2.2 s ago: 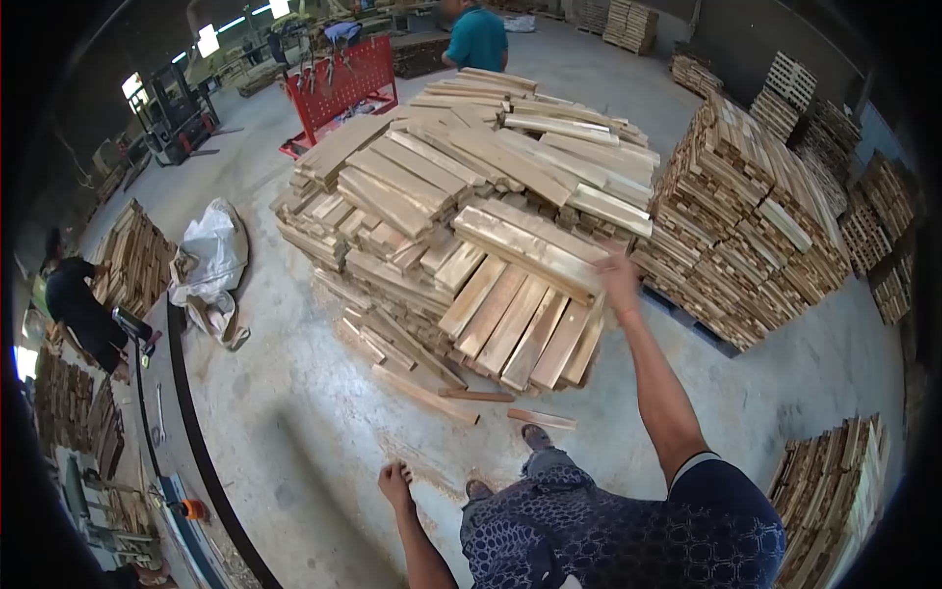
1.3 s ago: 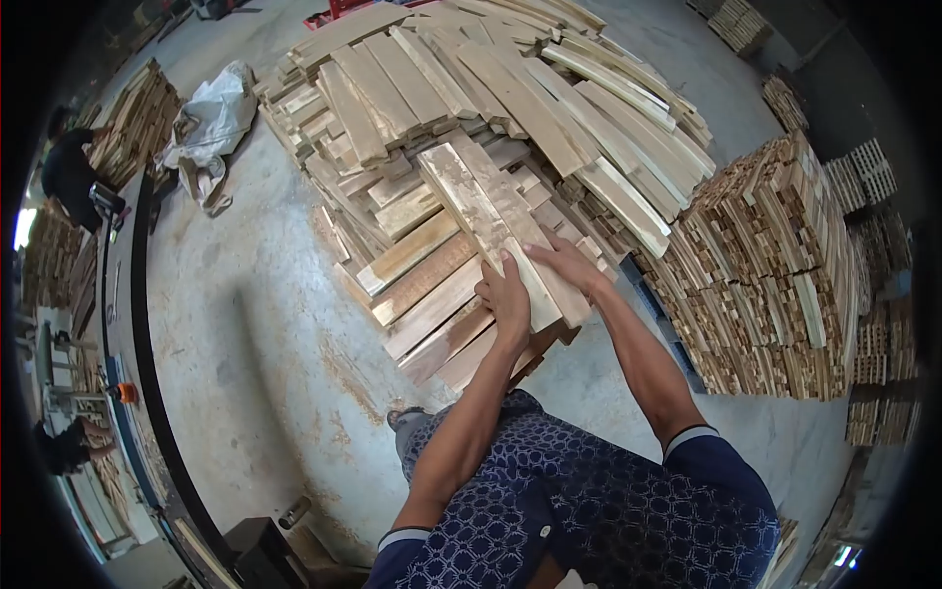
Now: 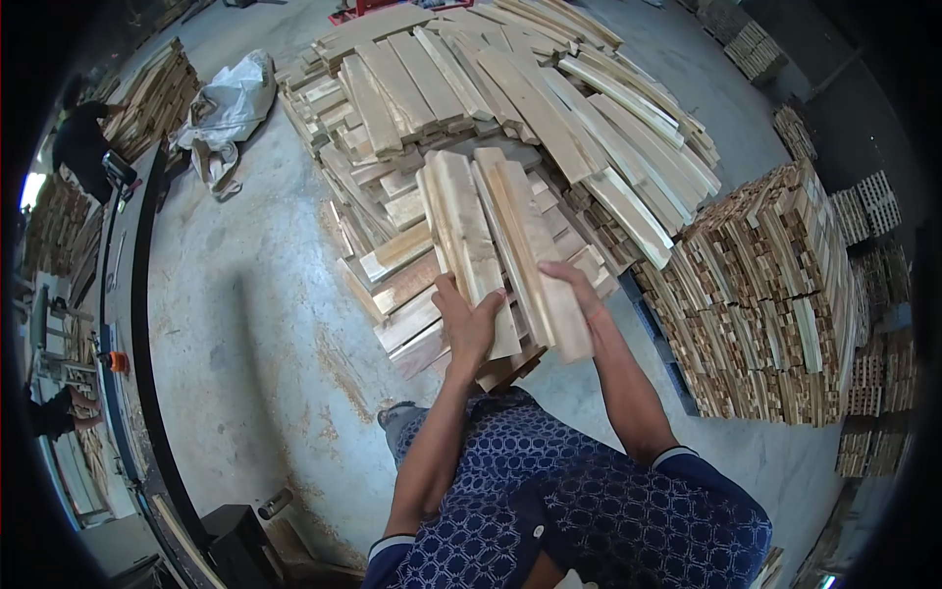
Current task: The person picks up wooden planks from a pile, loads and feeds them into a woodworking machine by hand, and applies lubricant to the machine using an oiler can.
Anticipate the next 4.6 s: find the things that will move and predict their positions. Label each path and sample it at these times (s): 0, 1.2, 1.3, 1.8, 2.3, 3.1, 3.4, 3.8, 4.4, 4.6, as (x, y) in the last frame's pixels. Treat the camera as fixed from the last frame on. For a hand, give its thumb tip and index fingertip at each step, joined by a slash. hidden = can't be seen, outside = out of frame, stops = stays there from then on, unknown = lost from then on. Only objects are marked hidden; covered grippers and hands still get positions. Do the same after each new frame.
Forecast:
bundle of pale wooden planks: (468, 253) (439, 289) (456, 286) (334, 479) outside hidden hidden hidden outside outside
left hand: (498, 294)/(457, 281) (425, 354)/(431, 319) (470, 366)/(427, 307) (341, 466)/(307, 449) outside unknown
right hand: (542, 269)/(523, 270) (459, 273)/(487, 231) (447, 280)/(440, 269) (342, 504)/(300, 450) outside unknown

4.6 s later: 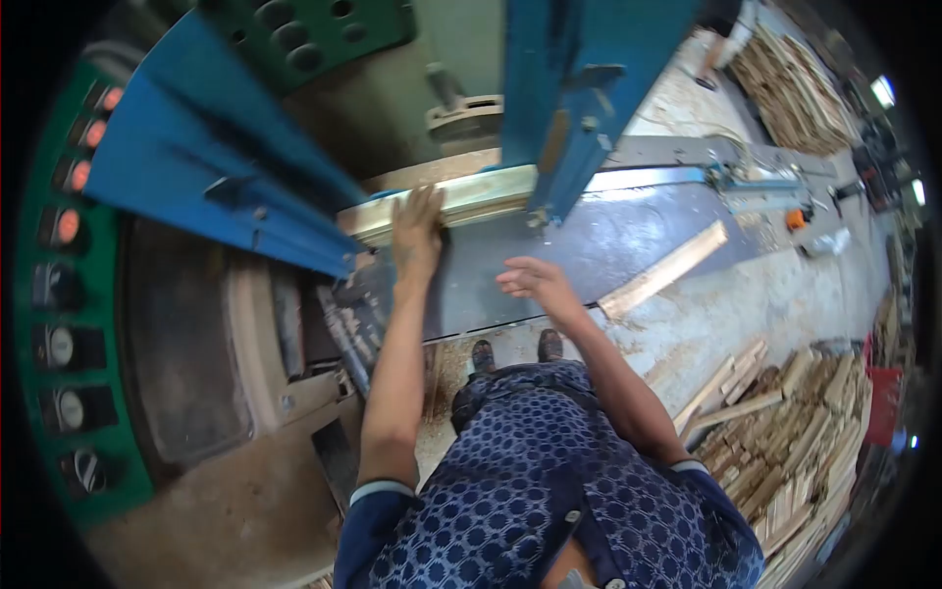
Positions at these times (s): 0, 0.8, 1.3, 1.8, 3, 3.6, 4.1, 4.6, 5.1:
bundle of tan wooden planks: (777, 532) (777, 532) (777, 532) (777, 532) (756, 538) (759, 527) (773, 518) (768, 535) (769, 528)
narrow wooden slat: (664, 271) (667, 259) (683, 236) stops
left hand: (440, 218)/(442, 191) (629, 312)/(631, 291) (641, 272)/(662, 251) (715, 364)/(730, 347) (773, 550)/(781, 534) (773, 546)/(778, 532) (780, 536)/(780, 527) (790, 538)/(786, 534) (789, 532)/(783, 531)
right hand: (515, 275)/(506, 264) (650, 377)/(644, 369) (703, 420)/(699, 415) (763, 534)/(765, 546) (761, 557)/(763, 544) (768, 550)/(766, 545) (774, 544)/(788, 541) stops

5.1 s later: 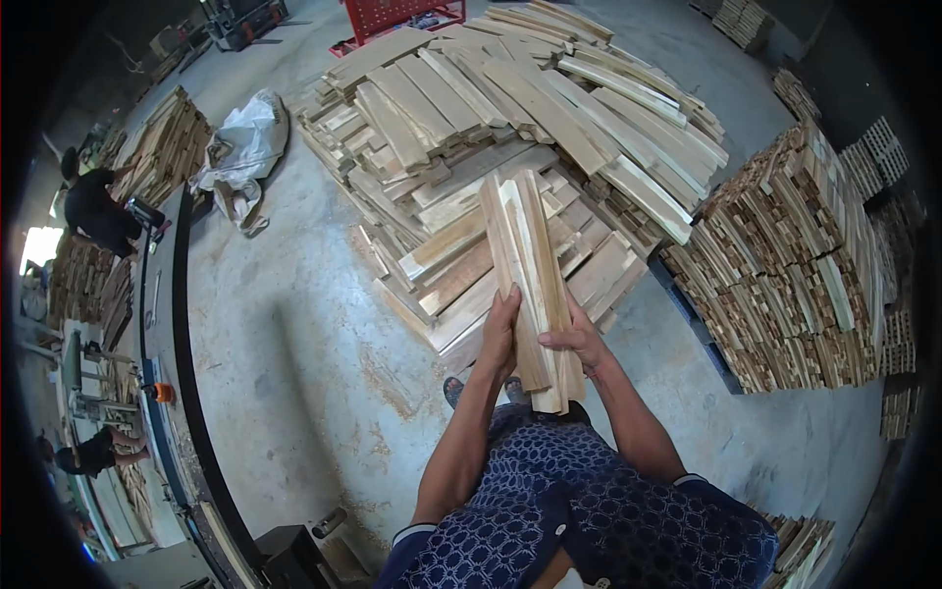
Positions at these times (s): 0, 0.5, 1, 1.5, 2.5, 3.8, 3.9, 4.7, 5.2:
bundle of tan wooden planks: (530, 292) (518, 269) (515, 270) (507, 329) (471, 428) outside outside outside outside
left hand: (512, 286)/(522, 278) (505, 275)/(489, 258) (535, 293)/(512, 264) (468, 370)/(505, 340) (511, 490)/(449, 457) outside outside outside outside
right hand: (542, 339)/(543, 277) (524, 277)/(534, 252) (572, 254)/(545, 249) (522, 290)/(498, 281) (487, 427)/(434, 402) outside outside outside unknown

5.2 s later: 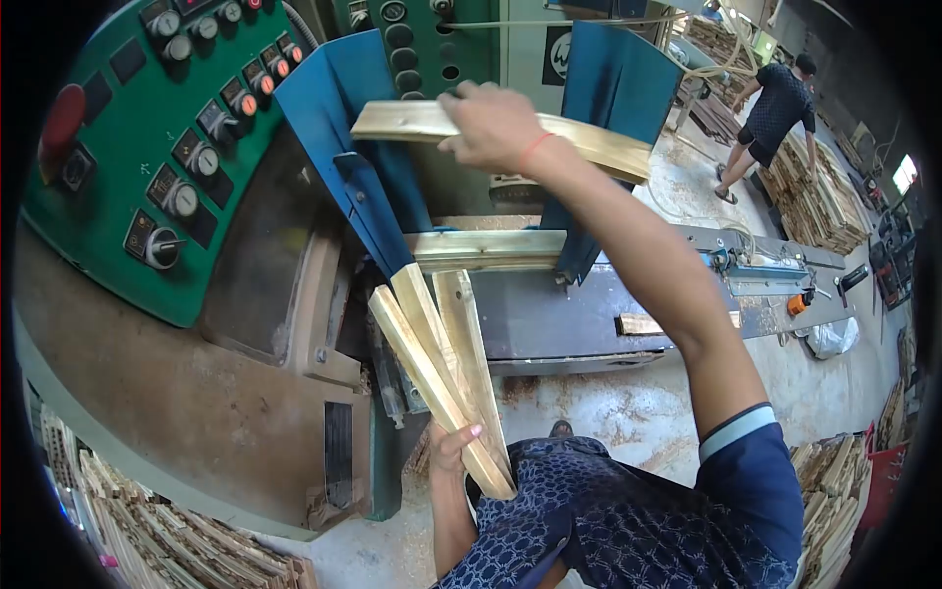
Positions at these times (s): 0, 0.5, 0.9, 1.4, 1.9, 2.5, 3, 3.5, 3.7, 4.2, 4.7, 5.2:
bundle of tan wooden planks: (445, 375) (439, 373) (469, 358) (453, 346) (458, 363) (450, 361) (435, 359) (443, 359) (449, 361) (483, 345) (534, 331) (528, 354)
pale yellow wooden plank: (508, 135) (481, 237) (471, 238) (471, 238) (471, 238) (471, 238) (471, 238) hidden hidden hidden hidden hidden
white-tipped wooden plank: (468, 353) (457, 343) (512, 315) (645, 282) (609, 204) (542, 151) (519, 137) (497, 210) (496, 217) (482, 229) stops
left hand: (477, 427)/(467, 384) (468, 421)/(454, 387) (499, 396)/(489, 366) (487, 391)/(473, 360) (472, 383)/(459, 352) (459, 374)/(461, 351) (463, 383)/(455, 359) (463, 382)/(460, 360) (467, 380)/(460, 359) (511, 388)/(484, 348) (530, 380)/(488, 337) (515, 370)/(534, 362)
right hand: (454, 141)/(454, 106) (472, 231)/(464, 210) (501, 338)/(493, 331) (682, 270)/(641, 271) (638, 193)/(645, 161) (562, 128)/(547, 127) (524, 123)/(520, 119) (488, 205)/(477, 222) (497, 209)/(479, 233) (487, 322)/(476, 309) (547, 325)/(511, 312) (540, 305)/(505, 303)

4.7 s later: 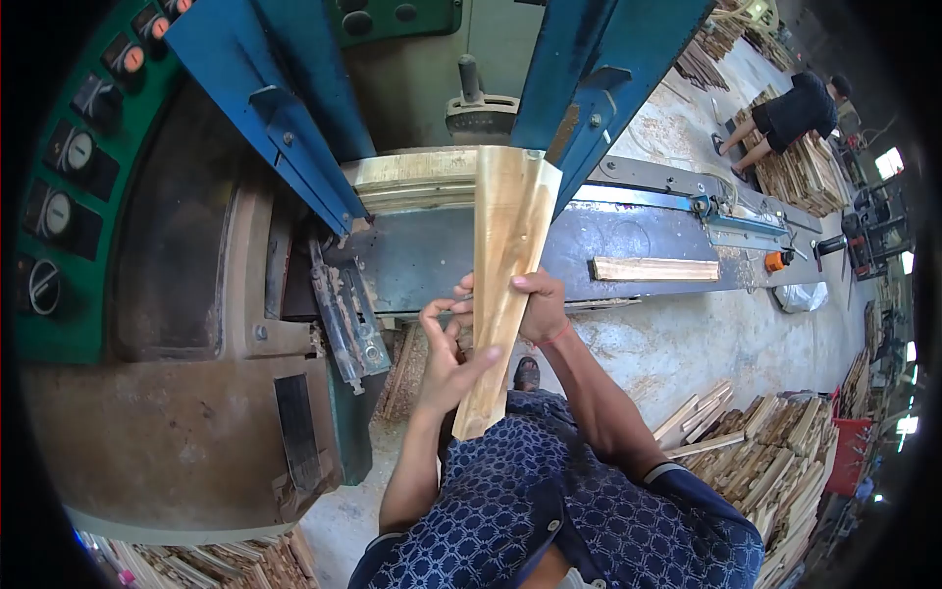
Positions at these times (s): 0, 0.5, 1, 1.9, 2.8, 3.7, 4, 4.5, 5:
bundle of tan wooden planks: (500, 287) (494, 312) (461, 305) (461, 238) (412, 299) (402, 292) (434, 240) (456, 138) (422, 121)
tan wooden plank: hidden hidden hidden (474, 148) (480, 49) (462, 118) outside (762, 294) (674, 401)
left hand: (498, 346)/(447, 293) (480, 335)/(501, 319) (429, 316)/(478, 299) (495, 263)/(466, 220) (435, 342)/(406, 306) (423, 324)/(399, 295) (444, 250)/(432, 233) (433, 121)/(444, 115) (397, 128)/(404, 118)
right hand: (517, 281)/(473, 263) (508, 255)/(465, 251) (462, 245)/(472, 228) (489, 193)/(462, 205) (378, 111)/(373, 71) (420, 152)/(416, 121) (527, 25)/outside (747, 328)/(754, 315) (665, 418)/(666, 416)

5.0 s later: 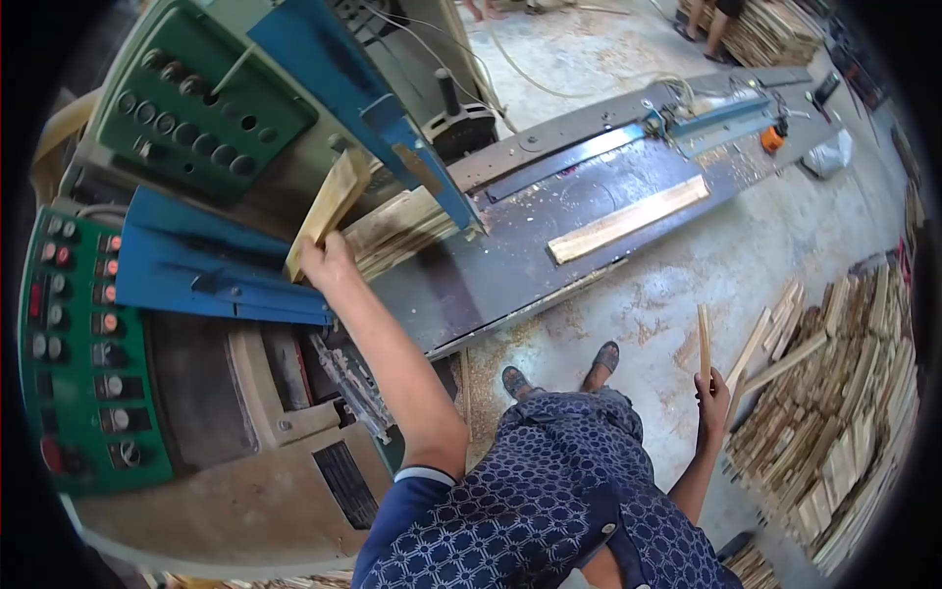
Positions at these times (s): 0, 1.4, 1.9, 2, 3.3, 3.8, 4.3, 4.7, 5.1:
tan wooden plank: (705, 350) (760, 369) (811, 336) (755, 308) stops
bundle of brown wooden planks: hidden hidden (827, 501) (827, 501) (821, 523) (831, 524) (831, 523) (831, 512) (832, 503)
left hand: (309, 233)/(313, 219) (648, 295)/(643, 281) (734, 311)/(728, 307) (759, 323)/(754, 318) (822, 511)/(812, 501) (809, 527)/(827, 503) (826, 459)/(817, 460) (823, 473)/(816, 472) (833, 470)/(821, 484)
right hand: (698, 374)/(703, 369) (741, 378)/(742, 389) (790, 372)/(788, 373) (793, 399)/(789, 397) (809, 513)/(797, 516) (819, 534)/(823, 515) (818, 537)/(827, 518) (829, 517)/(825, 511) (836, 497)/(824, 508)

